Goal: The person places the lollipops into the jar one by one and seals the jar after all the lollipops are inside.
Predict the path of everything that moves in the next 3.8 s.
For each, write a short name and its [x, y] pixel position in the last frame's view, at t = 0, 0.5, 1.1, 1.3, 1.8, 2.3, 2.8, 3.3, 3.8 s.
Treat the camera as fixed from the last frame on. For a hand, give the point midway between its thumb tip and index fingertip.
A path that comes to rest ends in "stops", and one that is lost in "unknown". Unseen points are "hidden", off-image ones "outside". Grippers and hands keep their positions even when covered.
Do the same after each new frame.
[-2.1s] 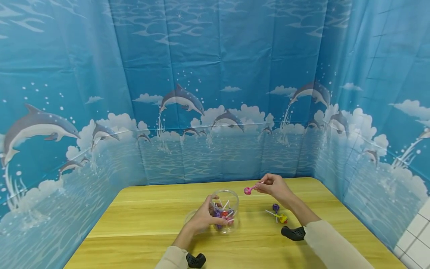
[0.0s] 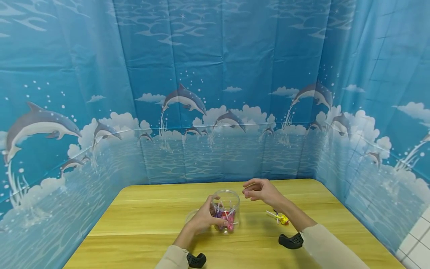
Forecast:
yellow lollipop: [282, 219] [282, 219] [282, 219] [282, 219] [274, 212] [281, 215] [271, 206] [261, 199] [250, 193]
right hand: [251, 189] [264, 191] [277, 207] [278, 211] [277, 212] [282, 205] [282, 201] [275, 196] [265, 190]

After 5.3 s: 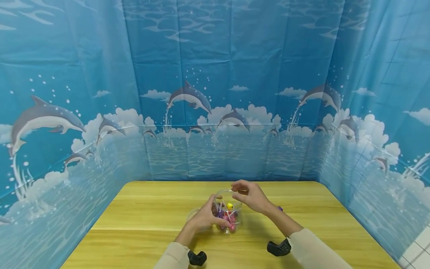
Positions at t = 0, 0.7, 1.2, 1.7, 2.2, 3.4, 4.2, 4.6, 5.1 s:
purple lollipop: [280, 209] [280, 209] [280, 209] [280, 209] [277, 222] [264, 194] [237, 190] [223, 202] [220, 213]
right hand: [238, 191] [252, 192] [276, 206] [287, 220] [283, 223] [275, 196] [250, 190] [233, 200] [228, 192]

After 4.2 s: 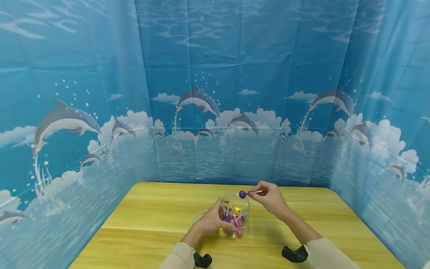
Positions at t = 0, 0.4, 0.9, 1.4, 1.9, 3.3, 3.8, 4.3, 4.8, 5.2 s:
purple lollipop: [245, 194] [230, 205] [227, 217] [227, 217] [227, 217] [227, 217] [227, 217] [227, 217] hidden hidden
translucent round jar lid: [200, 220] [200, 220] [200, 220] [200, 220] [200, 220] [202, 220] [208, 205] [228, 193] [238, 201] [238, 202]
left hand: [239, 213] [239, 213] [239, 212] [238, 213] [236, 213] [208, 212] [214, 197] [241, 190] [253, 199] [256, 199]
right hand: [257, 194] [241, 204] [235, 196] [242, 198] [242, 207] [241, 210] [240, 210] [241, 208] [241, 207] [237, 209]

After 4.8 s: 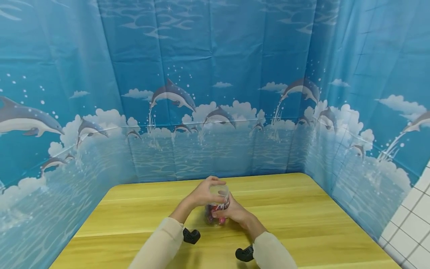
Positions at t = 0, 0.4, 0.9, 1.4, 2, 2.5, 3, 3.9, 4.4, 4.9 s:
left hand: [233, 190] [235, 189] [235, 193] [235, 193] [235, 190] [235, 191] [234, 191] [226, 190] [225, 191] [221, 190]

